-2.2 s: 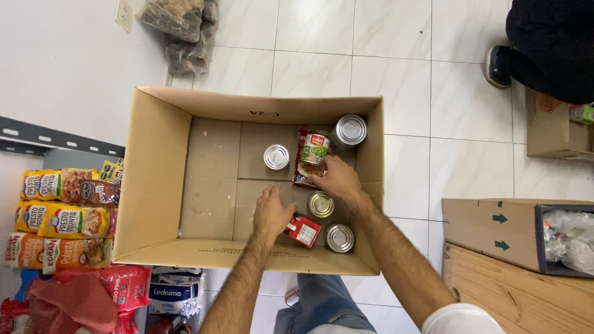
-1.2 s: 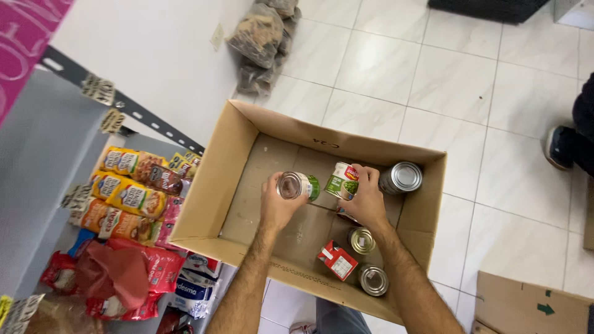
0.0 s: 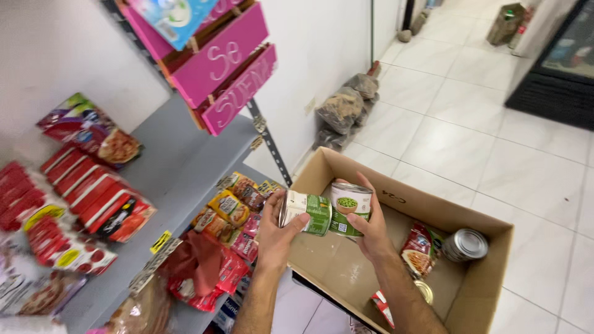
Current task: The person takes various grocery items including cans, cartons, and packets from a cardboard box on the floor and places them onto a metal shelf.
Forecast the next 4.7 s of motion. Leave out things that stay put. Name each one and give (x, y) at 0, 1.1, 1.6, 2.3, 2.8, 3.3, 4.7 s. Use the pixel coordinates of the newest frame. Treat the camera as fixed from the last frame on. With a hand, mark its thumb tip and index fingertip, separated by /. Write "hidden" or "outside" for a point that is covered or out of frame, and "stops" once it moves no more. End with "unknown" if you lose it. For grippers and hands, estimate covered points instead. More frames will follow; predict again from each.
green and white can of peas: (306, 212) (142, 143) (155, 127) (155, 117) (131, 113) stops
green and white can of peas: (350, 210) (180, 161) (172, 141) (163, 137) (160, 135) (152, 121) (148, 126)
left hand: (309, 216)/(283, 193) (157, 132)/(124, 139) (172, 123)/(142, 128) (153, 118)/(146, 121) (147, 119)/(147, 125) (154, 130)/(145, 129) (165, 150)/(146, 126)
right hand: (346, 218)/(358, 174) (173, 182)/(171, 137) (170, 159)/(166, 124) (165, 152)/(164, 120) (166, 135)/(156, 114) (166, 142)/(151, 101) (164, 151)/(157, 124)

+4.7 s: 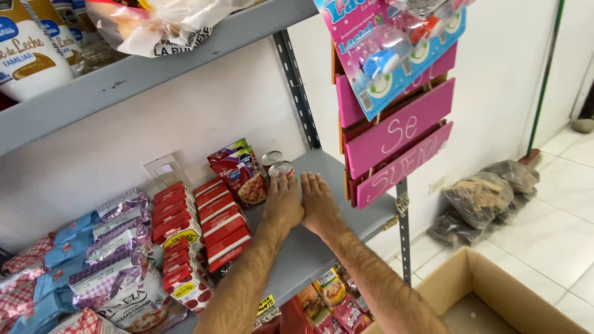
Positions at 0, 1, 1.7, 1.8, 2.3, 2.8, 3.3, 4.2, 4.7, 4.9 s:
red Pomarola sauce pouch: hidden outside outside outside outside outside (343, 322) (262, 192) (250, 181) (249, 177)
left hand: (300, 203)/(291, 176) outside outside outside outside outside outside/(328, 318) (242, 183)/(244, 180) (228, 168)/(230, 165) (225, 168)/(229, 164)
right hand: (299, 204)/(301, 176) outside outside outside outside outside outside/(364, 320) (268, 194)/(271, 176) (262, 199)/(264, 188) (260, 203)/(258, 189)

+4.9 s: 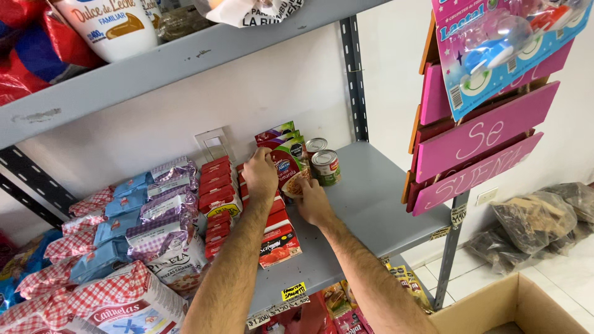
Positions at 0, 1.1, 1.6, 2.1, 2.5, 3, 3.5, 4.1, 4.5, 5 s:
red tomato sauce carton: outside outside outside outside outside outside outside (307, 315) (283, 275) (283, 271)
left hand: (267, 157)/(271, 153) (326, 205)/(314, 184) outside outside outside outside outside outside/(283, 294) (288, 295)/(263, 260) (283, 296)/(257, 262)
right hand: (297, 197)/(297, 182) (322, 229)/(323, 206) outside outside outside outside outside outside/(326, 283) (273, 293)/(295, 251) (275, 286)/(295, 244)

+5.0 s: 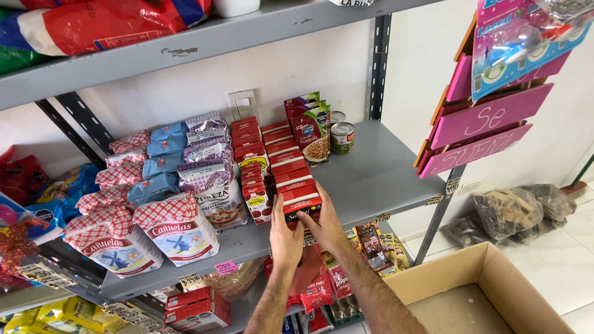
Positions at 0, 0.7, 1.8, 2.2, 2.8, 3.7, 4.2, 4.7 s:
left hand: (299, 224)/(281, 194) (299, 219)/(275, 190) (360, 265)/(352, 235) outside outside outside outside outside
right hand: (297, 212)/(315, 182) (296, 208)/(312, 180) (366, 262)/(372, 238) outside outside outside outside outside

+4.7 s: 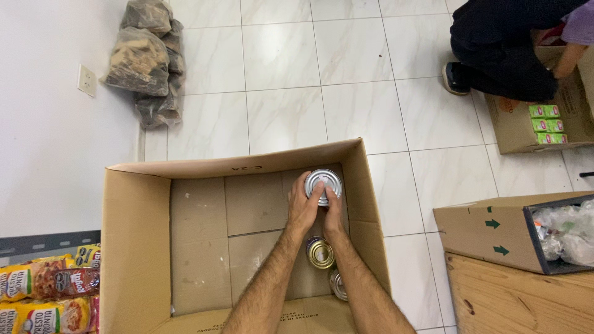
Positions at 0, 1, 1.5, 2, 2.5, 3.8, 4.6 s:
stack of silver-topped cans: (323, 188) outside outside outside outside outside outside
left hand: (322, 182)/(310, 171) outside outside outside outside outside outside
right hand: (325, 181)/(329, 177) outside/(128, 310) outside outside outside outside outside

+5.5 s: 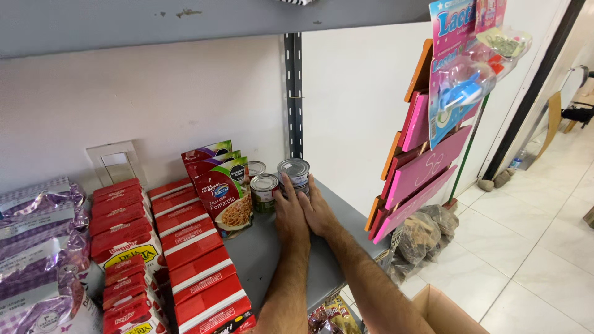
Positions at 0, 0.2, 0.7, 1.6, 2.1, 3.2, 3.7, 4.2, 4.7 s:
left hand: (298, 198)/(283, 177) (298, 197)/(281, 176) (307, 220)/(287, 194) outside outside outside outside outside outside
right hand: (300, 191)/(310, 174) (298, 190)/(309, 172) (310, 231)/(315, 208) outside outside outside outside outside outside/(499, 328)

